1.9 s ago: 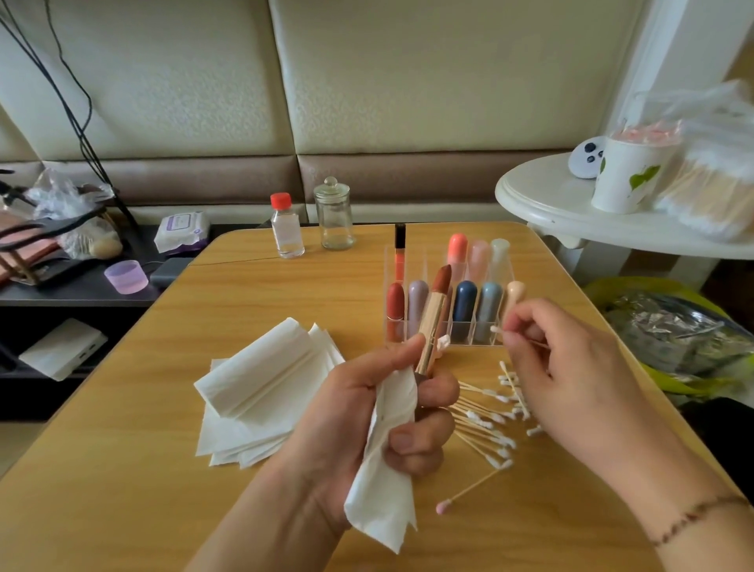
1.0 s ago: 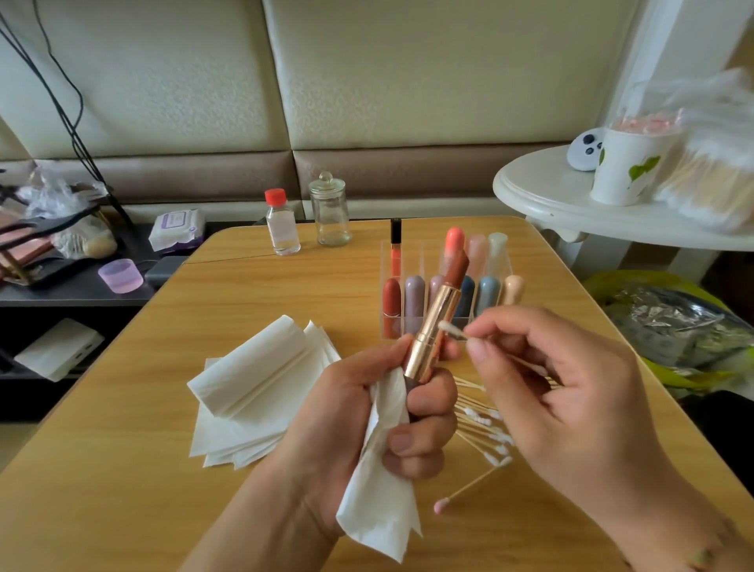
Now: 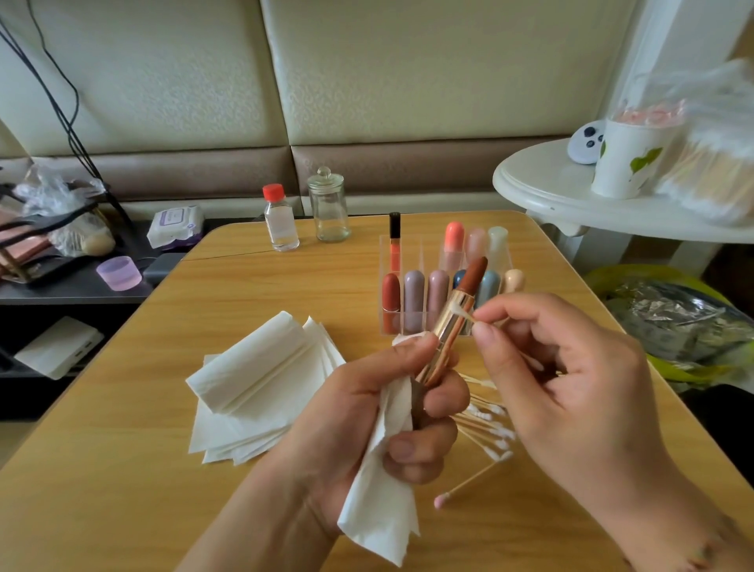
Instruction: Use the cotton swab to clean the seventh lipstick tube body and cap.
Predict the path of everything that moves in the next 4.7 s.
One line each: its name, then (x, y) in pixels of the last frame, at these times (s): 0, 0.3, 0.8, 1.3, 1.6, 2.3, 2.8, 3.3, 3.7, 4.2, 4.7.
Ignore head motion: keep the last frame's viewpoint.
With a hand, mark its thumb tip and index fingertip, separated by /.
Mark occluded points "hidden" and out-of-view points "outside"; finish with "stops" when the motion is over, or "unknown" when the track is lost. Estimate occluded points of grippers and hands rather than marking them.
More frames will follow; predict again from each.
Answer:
gold lipstick tube with red-brown bullet: (450, 324) (447, 323) (448, 330) (447, 329) (454, 328) (446, 331) (443, 329) (394, 299) (263, 268) (354, 307) (346, 311)
white tissue: (382, 478) (384, 474) (385, 475) (385, 473) (383, 481) (384, 478) (382, 482) (358, 450) (279, 409) (354, 437) (364, 444)
purple and gold lipstick cap: hidden hidden hidden hidden hidden hidden hidden (401, 454) (381, 455) (390, 335) (403, 350)
wooden cotton swab: (497, 336) (499, 337) (500, 342) (489, 352) (501, 338) (483, 350) (494, 333) (470, 338) (426, 448) (481, 327) (457, 350)
left hand: (448, 345)/(452, 365) (426, 329)/(466, 364) (428, 336)/(465, 369) (431, 339)/(468, 366) (452, 350)/(444, 375) (441, 345)/(444, 375) (448, 353)/(436, 366) (397, 302)/(420, 342) (306, 287)/(286, 309) (389, 322)/(398, 343) (402, 324)/(408, 348)
right hand: (480, 327)/(471, 322) (479, 329)/(471, 327) (480, 331)/(472, 331) (476, 336)/(465, 335) (483, 331)/(471, 329) (475, 340)/(465, 335) (477, 334)/(466, 329) (480, 328)/(458, 334) (370, 460)/(367, 397) (475, 351)/(442, 331) (454, 343)/(444, 322)

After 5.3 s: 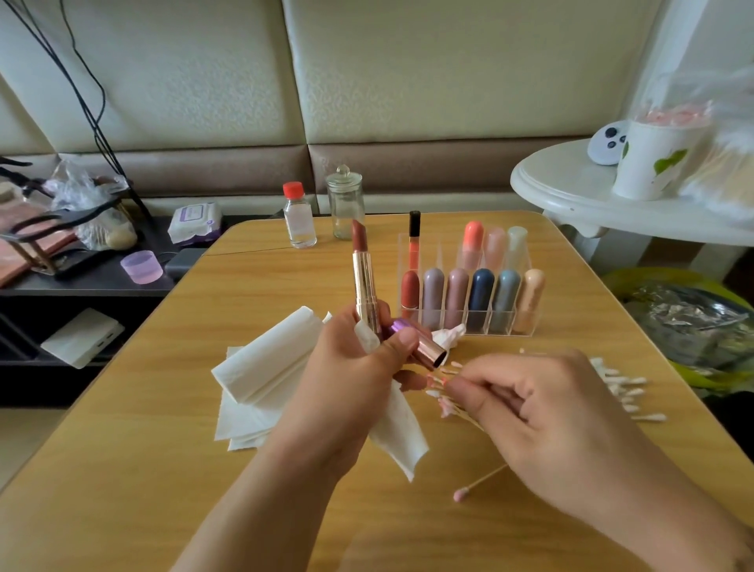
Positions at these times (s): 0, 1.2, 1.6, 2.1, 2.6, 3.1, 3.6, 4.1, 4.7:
gold lipstick tube with red-brown bullet: (364, 283) (368, 274) (378, 270) (377, 270) (360, 259) (348, 253) (346, 249) (380, 262) (366, 261)
white tissue: (398, 425) (409, 425) (415, 430) (411, 428) (402, 419) (390, 414) (388, 414) (406, 430) (392, 418)
purple and gold lipstick cap: (419, 342) (424, 336) (437, 337) (436, 339) (421, 329) (411, 324) (413, 324) (436, 340) (413, 331)
wooden cotton swab: (448, 372) (455, 362) (466, 354) (457, 364) (451, 365) (467, 344) (466, 343) (454, 368) (448, 365)
left hand: (416, 329)/(401, 321) (419, 328)/(412, 319) (439, 331)/(439, 326) (432, 337)/(427, 324) (415, 326)/(398, 315) (409, 319)/(389, 311) (406, 324)/(386, 311) (429, 334)/(418, 324) (403, 325)/(399, 317)
right hand: (446, 374)/(459, 412) (457, 363)/(459, 398) (463, 353)/(466, 391) (449, 370)/(464, 411) (459, 370)/(465, 412) (478, 346)/(485, 390) (480, 346)/(485, 384) (452, 370)/(460, 410) (457, 371)/(461, 407)

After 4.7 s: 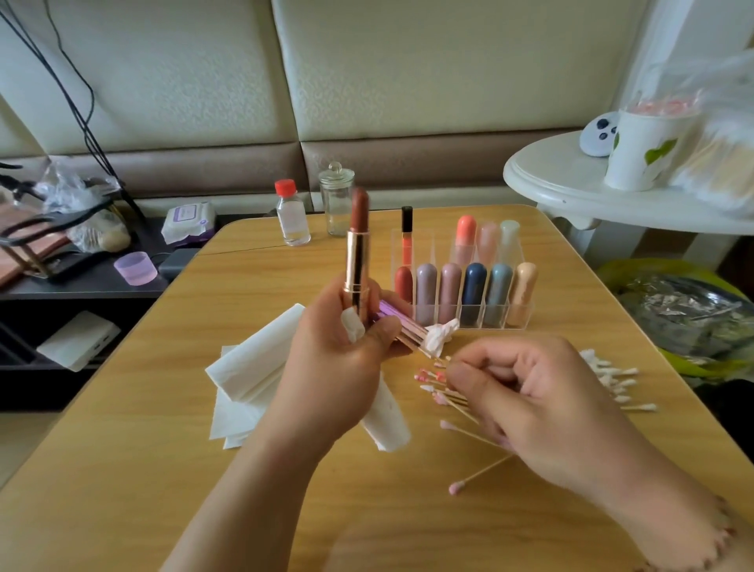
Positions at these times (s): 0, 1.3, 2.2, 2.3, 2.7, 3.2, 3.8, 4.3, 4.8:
gold lipstick tube with red-brown bullet: (357, 257) (318, 284) (328, 286) (326, 286) (336, 287) (341, 281) (365, 264) (337, 262) (338, 256)
white tissue: (385, 413) (345, 393) (356, 401) (355, 401) (364, 407) (374, 414) (393, 426) (372, 416) (377, 413)
purple and gold lipstick cap: (404, 327) (381, 314) (391, 323) (391, 323) (397, 327) (406, 329) (430, 336) (403, 328) (402, 326)
wooden cotton swab: hidden hidden (566, 320) (566, 323) (537, 285) (460, 345) (462, 340) (446, 362) (448, 366)
left hand: (395, 320)/(391, 313) (367, 314)/(357, 306) (378, 319)/(366, 312) (378, 319)/(366, 312) (385, 323)/(374, 316) (402, 326)/(381, 317) (422, 341)/(399, 325) (401, 328)/(373, 316) (394, 325)/(374, 314)
right hand: (449, 365)/(453, 400) (566, 354)/(564, 361) (576, 326)/(569, 334) (566, 331)/(568, 335) (546, 298)/(534, 308) (471, 357)/(457, 359) (460, 341)/(458, 374) (455, 360)/(460, 401) (453, 370)/(456, 402)

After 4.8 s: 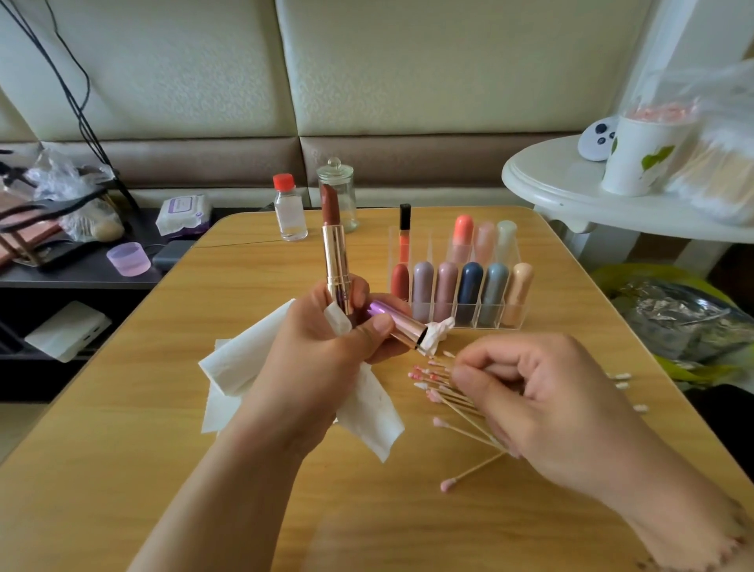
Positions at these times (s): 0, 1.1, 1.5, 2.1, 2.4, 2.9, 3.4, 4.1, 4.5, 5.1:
gold lipstick tube with red-brown bullet: (336, 251) (368, 259) (344, 248) (335, 250) (338, 249) (355, 255) (327, 253) (313, 253) stops
white tissue: (371, 409) (379, 423) (368, 411) (365, 411) (369, 410) (382, 417) (366, 404) (357, 396) stops
purple and gold lipstick cap: (398, 323) (414, 338) (400, 325) (394, 325) (396, 323) (408, 330) (380, 317) stops
wooden cotton swab: (443, 363) (435, 363) (442, 352) (444, 370) (439, 355) (433, 362) (465, 355) hidden hidden hidden
left hand: (391, 322)/(370, 310) (410, 334)/(394, 326) (398, 322)/(368, 312) (385, 319)/(362, 311) (386, 318)/(366, 310) (402, 323)/(383, 317) (374, 311)/(359, 304) (365, 307)/(351, 295) stops
right hand: (448, 368)/(451, 399) (437, 357)/(441, 396) (448, 358)/(451, 394) (444, 374)/(446, 407) (452, 359)/(447, 396) (426, 367)/(426, 400) (475, 352)/(475, 371) (531, 382)/(513, 372) (505, 375)/(488, 369) (521, 381)/(518, 384)

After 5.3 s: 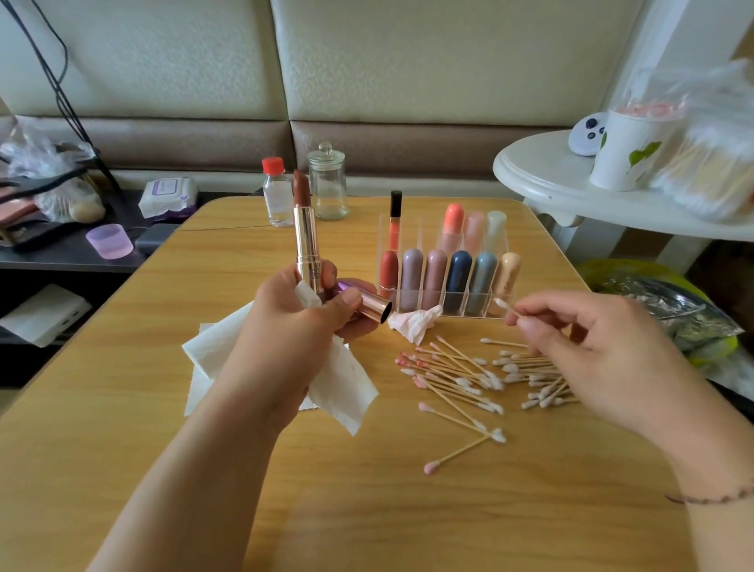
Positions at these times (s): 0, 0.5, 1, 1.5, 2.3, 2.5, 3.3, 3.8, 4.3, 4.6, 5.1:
gold lipstick tube with red-brown bullet: (305, 236) (312, 237) (315, 239) (339, 255) (335, 254) (341, 255) (342, 248) (344, 249) (350, 247) (337, 247) (344, 248)
white tissue: (343, 382) (345, 387) (347, 389) (357, 402) (361, 400) (362, 403) (369, 405) stops
purple and gold lipstick cap: (364, 302) (367, 305) (371, 308) (398, 320) stops
wooden cotton swab: (530, 321) (494, 375) (471, 364) (465, 352) (476, 332) (465, 341) (453, 354) (448, 352) (451, 350) (456, 336) (439, 343)
cotton swab with pink-stained tip: (463, 451) (463, 451) (451, 407) stops
left hand: (356, 296)/(342, 284) (361, 300)/(347, 288) (363, 300)/(350, 288) (393, 314)/(370, 304) (390, 312)/(368, 304) (395, 313)/(371, 306) (395, 316)/(371, 308) (395, 315)/(374, 306) (400, 316)/(379, 305) (391, 311)/(367, 302) (396, 313)/(372, 306)
right hand: (512, 322)/(498, 331) (448, 378)/(439, 390) (409, 392)/(431, 367) (431, 347)/(428, 358) (456, 327)/(440, 348) (439, 328)/(429, 349) (428, 338)/(424, 374) (421, 341)/(423, 382) (420, 343)/(424, 384) (448, 333)/(436, 314) (425, 332)/(438, 376)

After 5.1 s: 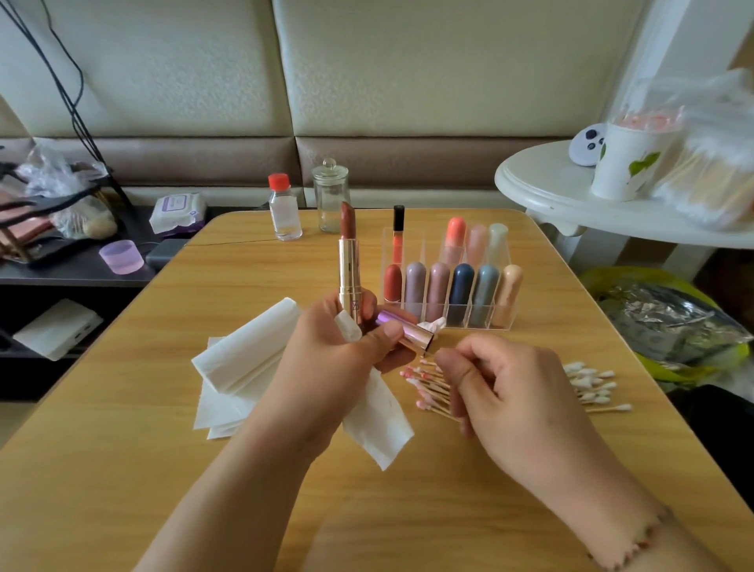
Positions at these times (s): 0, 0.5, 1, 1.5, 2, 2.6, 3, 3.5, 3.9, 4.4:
gold lipstick tube with red-brown bullet: (349, 264) (354, 263) (343, 258) (332, 255) (332, 259) (341, 260) (320, 267) (336, 283) (383, 288) (380, 278)
white tissue: (378, 418) (378, 416) (371, 410) (365, 405) (365, 407) (368, 411) (355, 400) (361, 409) (405, 433) (446, 430)
purple and gold lipstick cap: (405, 331) (406, 335) (398, 328) (390, 323) (393, 323) (400, 328) (388, 317) (405, 319) (500, 317) (489, 340)
wooden cotton swab: (443, 356) (443, 347) (438, 357) (437, 343) (447, 364) (439, 359) (462, 327) hidden hidden hidden
left hand: (400, 327)/(377, 321) (400, 326)/(382, 320) (393, 322)/(369, 315) (382, 316)/(363, 311) (386, 316)/(363, 313) (394, 321)/(370, 316) (378, 313)/(356, 308) (394, 322)/(373, 318) (434, 332)/(449, 324) (404, 294)/(446, 276)
right hand: (429, 346)/(443, 389) (441, 342)/(448, 385) (436, 353)/(449, 399) (444, 355)/(447, 365) (437, 364)/(433, 377) (433, 363)/(441, 393) (471, 336)/(479, 370) (439, 356)/(450, 324) (497, 307)/(464, 311) (422, 342)/(430, 334)

